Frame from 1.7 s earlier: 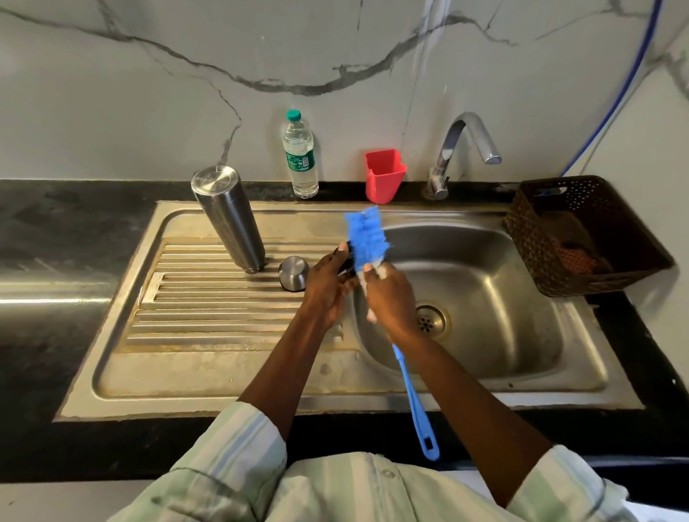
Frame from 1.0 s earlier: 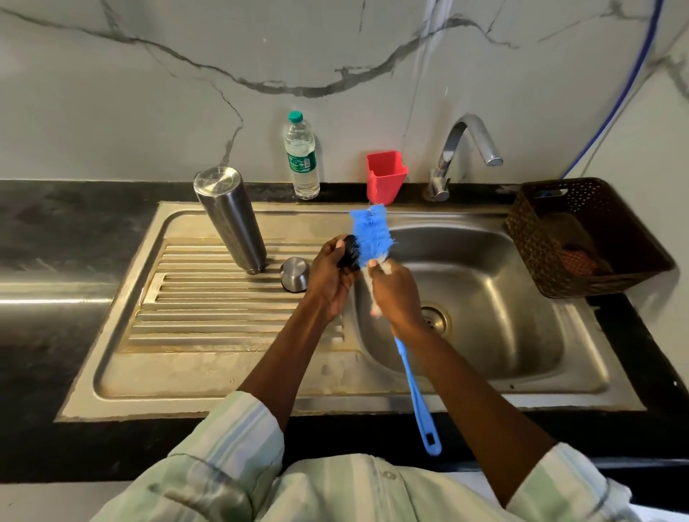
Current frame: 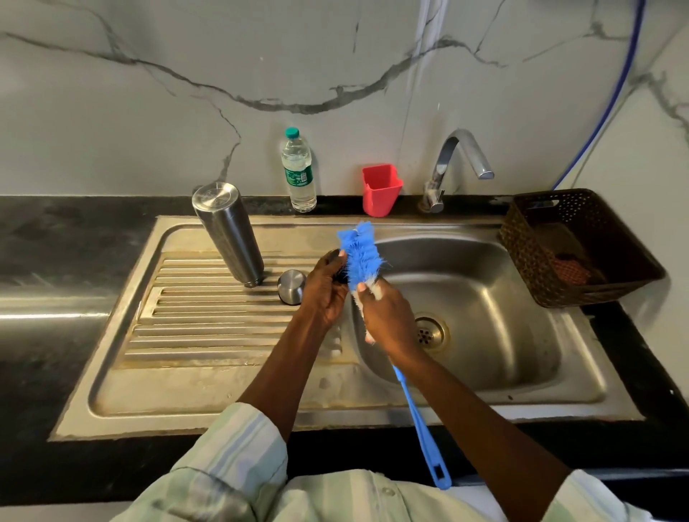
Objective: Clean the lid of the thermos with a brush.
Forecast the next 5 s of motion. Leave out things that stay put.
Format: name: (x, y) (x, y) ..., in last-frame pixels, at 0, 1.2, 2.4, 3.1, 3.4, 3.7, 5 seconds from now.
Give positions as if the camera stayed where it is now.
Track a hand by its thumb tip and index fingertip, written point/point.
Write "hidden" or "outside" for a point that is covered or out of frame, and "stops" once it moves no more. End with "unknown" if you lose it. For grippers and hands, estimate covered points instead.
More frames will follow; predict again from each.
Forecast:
blue and white bottle brush: (376, 307) (394, 312) (525, 325) (496, 306) (472, 299) (441, 302) (368, 306)
black thermos stopper lid: (339, 267) (365, 280) (505, 335) (466, 302) (441, 298) (407, 289) (261, 315)
left hand: (347, 256)/(352, 250) (365, 264)/(373, 264) (478, 360)/(461, 341) (460, 312)/(457, 300) (437, 302)/(439, 285) (401, 278)/(402, 276) (280, 315)/(252, 309)
right hand: (361, 283)/(357, 288) (384, 281)/(378, 290) (506, 306)/(503, 314) (486, 302)/(479, 300) (463, 296)/(455, 290) (431, 292)/(425, 290) (355, 286)/(365, 254)

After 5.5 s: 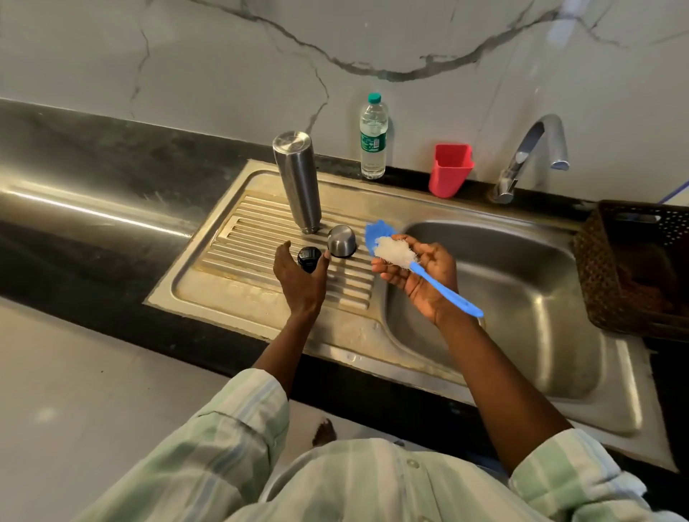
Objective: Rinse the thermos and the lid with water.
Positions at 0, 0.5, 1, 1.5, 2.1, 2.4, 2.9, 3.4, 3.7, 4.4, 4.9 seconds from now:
blue and white bottle brush: (407, 259) (461, 144) (508, 68) (462, 119) (465, 111) stops
steel thermos body: (299, 183) (299, 183) (299, 183) (299, 183) (299, 183) (298, 178) (318, 140) (473, 242) (492, 254) (489, 245) (482, 251)
chrome faucet handle: (503, 192) (503, 192) (503, 192) (503, 192) (503, 192) (503, 192) (503, 192) (503, 192) (503, 192) (503, 189) (514, 183)
left hand: (326, 254)/(290, 243) (400, 221)/(392, 197) (437, 182)/(438, 167) (426, 184)/(423, 169) (336, 193)/(318, 193) (324, 190)/(269, 178) (344, 155)/(309, 145) (492, 214)/(473, 230) (502, 233)/(512, 248) (493, 237)/(508, 250) (481, 242)/(498, 254)
right hand: (414, 248)/(390, 241) (446, 175)/(454, 171) (489, 95)/(492, 100) (449, 144)/(463, 145) (389, 193)/(392, 179) (360, 209)/(362, 204) (406, 208)/(398, 200) (535, 226)/(527, 219) (530, 205)/(528, 196) (510, 203)/(503, 192) (508, 190)/(501, 194)

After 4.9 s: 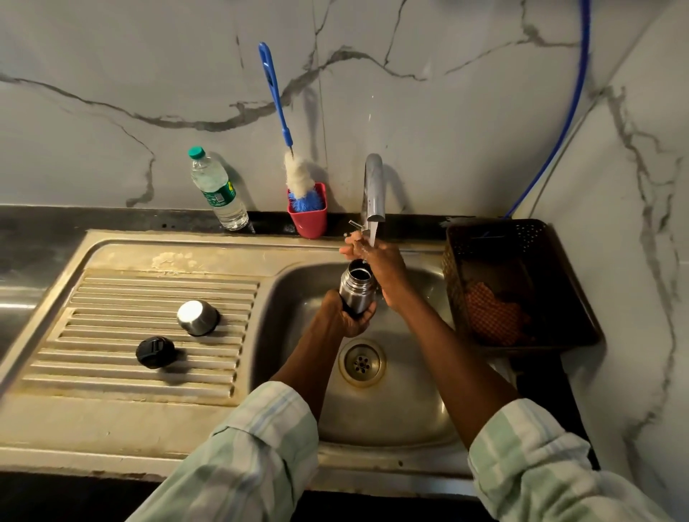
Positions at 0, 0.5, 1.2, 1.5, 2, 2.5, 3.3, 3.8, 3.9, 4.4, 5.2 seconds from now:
steel thermos body: (357, 291) (371, 285) (363, 303) (363, 300) (362, 308) (372, 318) (371, 282) (366, 284) (365, 282) (372, 281) (364, 283)
left hand: (351, 284)/(369, 295) (358, 279)/(363, 289) (346, 293)/(360, 286) (360, 302)/(369, 287) (374, 299)/(365, 278) (381, 282)/(373, 283) (354, 292)/(375, 312) (346, 273)/(358, 275) (359, 278)/(364, 262) (381, 278)/(368, 244) (369, 266)/(354, 233)
right hand: (348, 240)/(345, 243) (355, 271)/(373, 248) (343, 269)/(359, 255) (345, 258)/(366, 248) (345, 270)/(363, 258) (374, 262)/(364, 269) (399, 252)/(381, 256) (352, 266)/(373, 231) (356, 260)/(377, 233) (370, 236)/(378, 227) (361, 240)/(353, 243)

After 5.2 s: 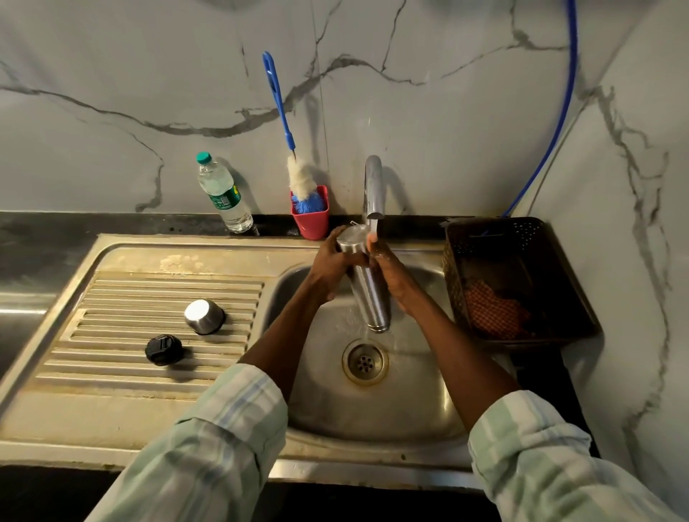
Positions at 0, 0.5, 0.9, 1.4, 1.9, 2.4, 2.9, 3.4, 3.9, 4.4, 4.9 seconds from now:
steel thermos body: (365, 280) (347, 269) (340, 285) (363, 275) (369, 284) (369, 289) (374, 301) (372, 294) (374, 311) (372, 307) (358, 333)
left hand: (370, 264)/(356, 232) (325, 230)/(318, 230) (306, 293)/(320, 296) (375, 298)/(366, 273) (378, 298)/(362, 271) (337, 248)/(344, 243) (336, 212)/(350, 224) (347, 194)/(369, 215) (348, 252)/(362, 260) (345, 267)/(364, 273) (358, 303)/(360, 333)
right hand: (361, 236)/(354, 242) (366, 292)/(375, 280) (359, 258)/(378, 251) (347, 273)/(377, 236) (344, 281)/(367, 249) (350, 277)/(374, 257) (354, 287)/(380, 269) (353, 284)/(380, 265) (355, 298)/(381, 277) (354, 284)/(379, 272) (376, 302)/(375, 323)

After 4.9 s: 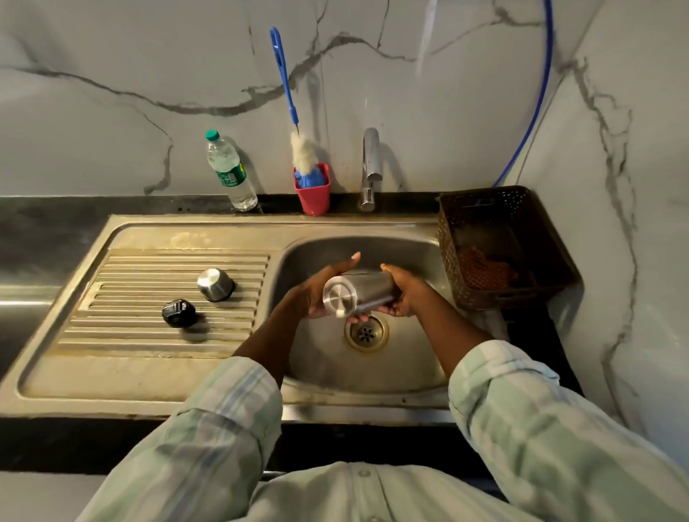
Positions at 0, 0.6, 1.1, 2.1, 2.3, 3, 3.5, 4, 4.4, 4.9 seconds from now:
steel thermos body: (360, 293) (355, 277) (274, 265) (113, 238) stops
steel thermos cup cap: (215, 284) (215, 284) (215, 284) hidden hidden hidden (213, 288) (250, 284) (374, 243) (380, 217)
left hand: (359, 261)/(362, 291) (371, 290)/(347, 254) (286, 265)/(258, 237) (127, 242)/(87, 220) (129, 242)/(90, 221) (96, 255)/(82, 257) (160, 288)/(160, 277) (205, 280)/(207, 271) (332, 243)/(331, 244) (372, 190)/(365, 203)
right hand: (376, 266)/(376, 288) (358, 299)/(343, 311) (297, 288)/(292, 297) (178, 267)/(171, 261) (176, 267)/(169, 262) (187, 272)/(177, 262) (205, 299)/(207, 271) (249, 286)/(255, 275) (368, 239)/(374, 228) (367, 224)/(384, 202)

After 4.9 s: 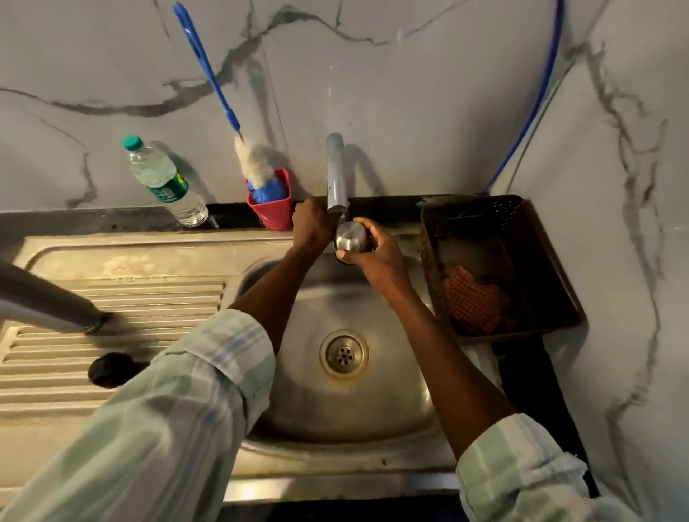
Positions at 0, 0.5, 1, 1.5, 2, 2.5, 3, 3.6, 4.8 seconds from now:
steel thermos cup cap: (352, 238) (343, 261) (348, 275) (332, 270) (328, 280) (329, 260) (331, 264) (346, 266) (332, 279)
left hand: (342, 204)/(335, 219) (334, 238)/(344, 245) (341, 269)/(347, 266) (320, 249)/(337, 261) (325, 258)/(339, 261) (309, 247)/(333, 253) (318, 263)/(336, 263) (323, 264)/(333, 264) (315, 264)/(331, 271)
right hand: (336, 251)/(356, 220) (330, 270)/(348, 241) (345, 279)/(363, 258) (329, 278)/(321, 267) (331, 266)/(328, 262) (337, 281)/(327, 266) (326, 278)/(330, 260) (326, 284)/(346, 259) (347, 262)/(344, 281)

